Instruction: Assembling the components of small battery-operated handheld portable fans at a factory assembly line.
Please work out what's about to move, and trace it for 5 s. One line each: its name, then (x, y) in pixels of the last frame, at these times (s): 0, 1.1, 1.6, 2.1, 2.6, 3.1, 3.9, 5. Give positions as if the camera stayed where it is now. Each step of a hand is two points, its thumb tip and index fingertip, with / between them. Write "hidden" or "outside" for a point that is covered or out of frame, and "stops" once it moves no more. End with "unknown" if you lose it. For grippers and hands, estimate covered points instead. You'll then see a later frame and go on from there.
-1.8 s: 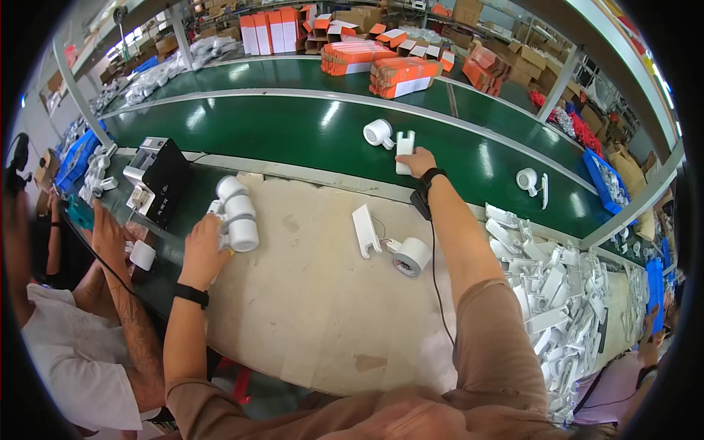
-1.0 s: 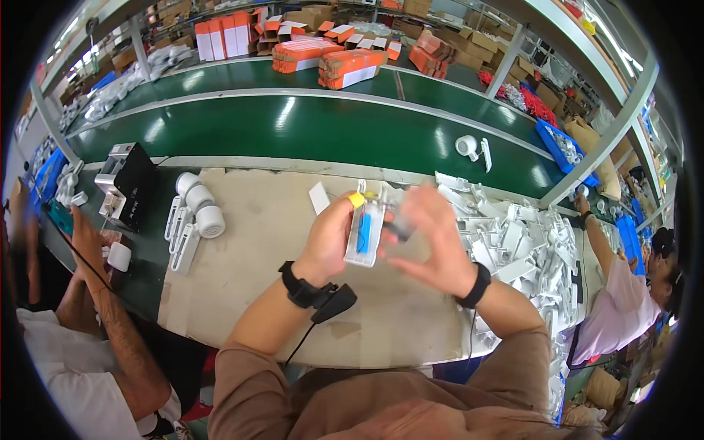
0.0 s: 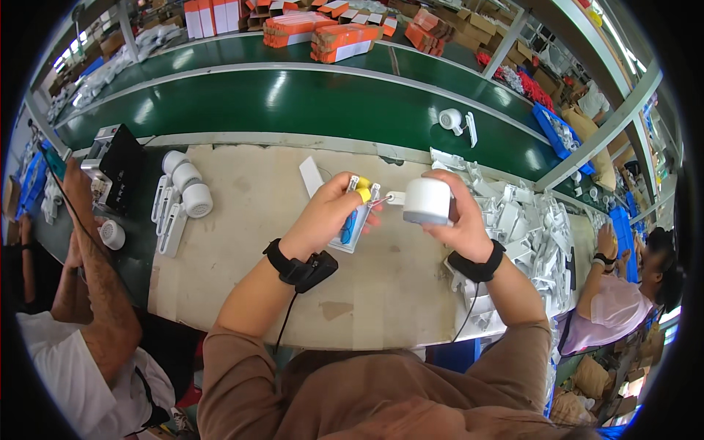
white handheld fan: (410, 200) (417, 206) (413, 214) (395, 212) (382, 191) (356, 172) (329, 167) (219, 203)
white handheld fan: (454, 121) (454, 121) (454, 121) (454, 121) (454, 121) (454, 121) (454, 121) (385, 102)
white plastic handle cover: hidden hidden hidden hidden (455, 214) (449, 227) (364, 197) hidden
left hand: (361, 191)/(371, 190) (379, 217)/(383, 211) (382, 225)/(375, 214) (378, 236)/(374, 222) (378, 199)/(385, 204) (365, 186)/(374, 182) (346, 179)/(356, 169) (203, 214)/(201, 205)
right hand: (424, 226)/(429, 176) (437, 218)/(442, 183) (437, 231)/(437, 190) (413, 222)/(399, 179) (466, 249)/(459, 246) (446, 239)/(436, 215) (370, 205)/(376, 165) (398, 121)/(408, 111)

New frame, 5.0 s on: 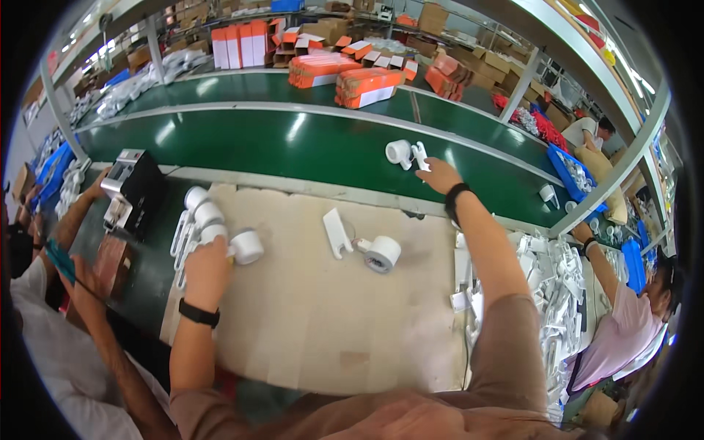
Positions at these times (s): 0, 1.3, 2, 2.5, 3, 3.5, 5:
white handheld fan: (406, 155) (416, 284) (438, 259) (427, 273) (398, 235) (382, 222) (345, 220)
white plastic handle cover: hidden hidden hidden hidden (470, 256) (431, 304) (391, 275)
left hand: (223, 256)/(222, 248) (379, 232)/(407, 243) (405, 272)/(409, 267) (403, 289)/(399, 271) (395, 249)/(403, 242) (385, 234)/(390, 225) (371, 228)/(380, 207)
right hand: (418, 173)/(427, 162) (428, 307)/(418, 246) (456, 259)/(451, 242) (439, 285)/(420, 248) (445, 262)/(460, 245) (437, 287)/(418, 275) (422, 251)/(414, 255)

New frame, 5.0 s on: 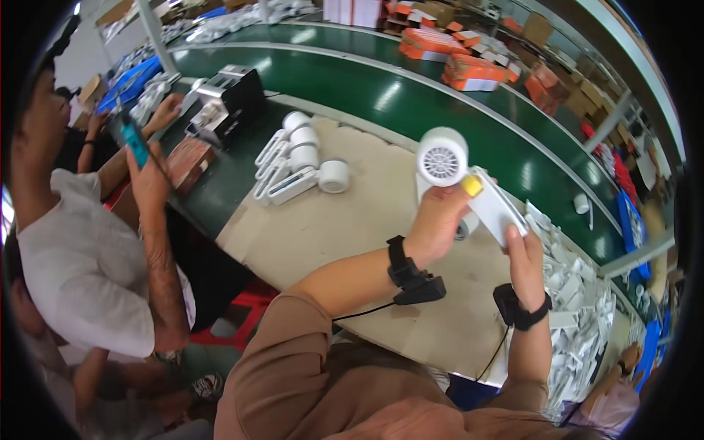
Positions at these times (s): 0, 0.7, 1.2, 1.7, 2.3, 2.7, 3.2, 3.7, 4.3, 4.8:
white handheld fan: (452, 168) (354, 195) (345, 194) stops
white handheld fan: (464, 225) (449, 215) (494, 228) (502, 234) (496, 214) (491, 248) (512, 242) (510, 247) (503, 238) (509, 223)
white plastic handle cover: (497, 209) (364, 204) (315, 204) stops
left hand: (471, 183)/(481, 170) (338, 196)/(340, 183) (460, 223)/(468, 189) (476, 211)/(483, 193) (469, 204)/(477, 206) (480, 224)/(489, 216) (477, 240)/(482, 238) (476, 246)/(479, 243) (471, 251)/(472, 241) (479, 236)/(476, 232)
right hand: (505, 221)/(494, 226) (452, 230)/(461, 195) (503, 240)/(492, 206) (531, 226)/(500, 217) (510, 242)/(513, 213) (515, 260)/(502, 218) (522, 248)/(534, 224) (525, 252)/(529, 230) (514, 257)/(520, 209) (521, 243)/(529, 192)

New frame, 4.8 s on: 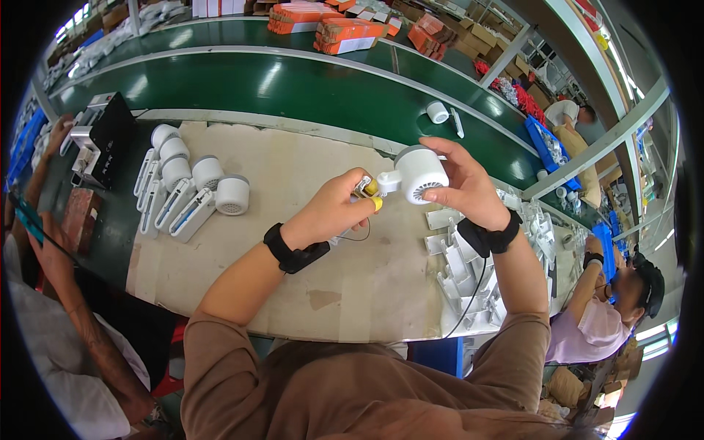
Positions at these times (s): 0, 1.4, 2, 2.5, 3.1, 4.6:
white handheld fan: (406, 179) (390, 190) (371, 165) (343, 158) (356, 168) (341, 160)
white plastic handle cover: hidden hidden (441, 244) (430, 189) (416, 156) (436, 144)
left hand: (376, 201)/(373, 196) (368, 212)/(367, 199) (366, 182)/(375, 181) (358, 170)/(365, 161) (368, 187)/(373, 165) (356, 174)/(365, 156)
right hand: (426, 197)/(423, 141) (408, 205)/(401, 154) (443, 257)/(451, 249) (416, 208)/(422, 174) (390, 175)/(400, 141) (404, 166)/(427, 115)

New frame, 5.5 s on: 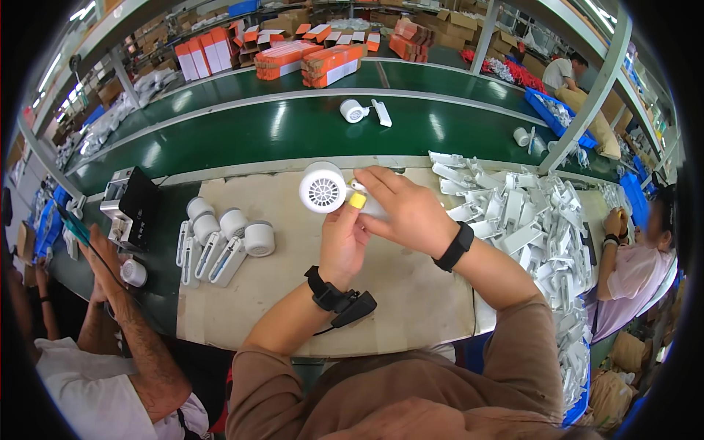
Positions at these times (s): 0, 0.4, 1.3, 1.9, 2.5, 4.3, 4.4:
white handheld fan: (334, 191) (305, 180) (303, 246) (286, 234) stops
white handheld fan: (357, 111) (357, 111) (357, 111) (303, 105) (370, 205) (404, 195) (409, 190)
white plastic handle cover: (372, 201) (361, 193) (292, 237) (260, 259) stops
left hand: (350, 197)/(357, 184) (323, 184)/(329, 165) (283, 247)/(280, 240) (319, 258)/(315, 237) (368, 183)/(390, 184) (397, 223)/(393, 223) (395, 219)/(394, 221)
right hand: (367, 219)/(360, 176) (388, 207)/(385, 202) (369, 148)/(374, 146) (360, 111)/(356, 107) (407, 240)/(396, 208) (420, 206)/(397, 172) (420, 201)/(400, 165)

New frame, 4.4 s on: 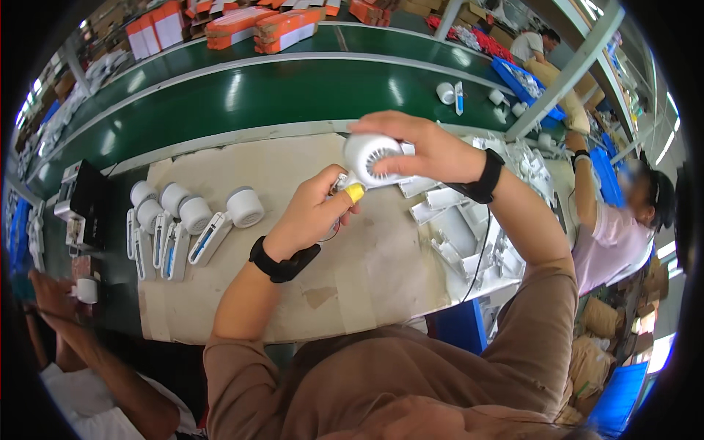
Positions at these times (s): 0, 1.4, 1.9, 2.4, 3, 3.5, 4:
white handheld fan: (365, 166) (317, 161) (301, 154) (316, 167) (324, 175) (296, 157) (316, 153)
white plastic handle cover: hidden (446, 259) (389, 262) (382, 251) (359, 189) (348, 179) (351, 192)
left hand: (352, 190)/(351, 191) (316, 167)/(327, 153) (310, 166)/(320, 147) (324, 173)/(336, 157) (333, 182)/(340, 165) (309, 166)/(321, 150) (335, 175)/(340, 157)
right hand: (380, 169)/(356, 129) (467, 274)/(454, 248) (402, 275)/(402, 258) (385, 267)/(380, 232) (357, 207)/(357, 165) (368, 190)/(375, 194) (361, 222)/(371, 217)

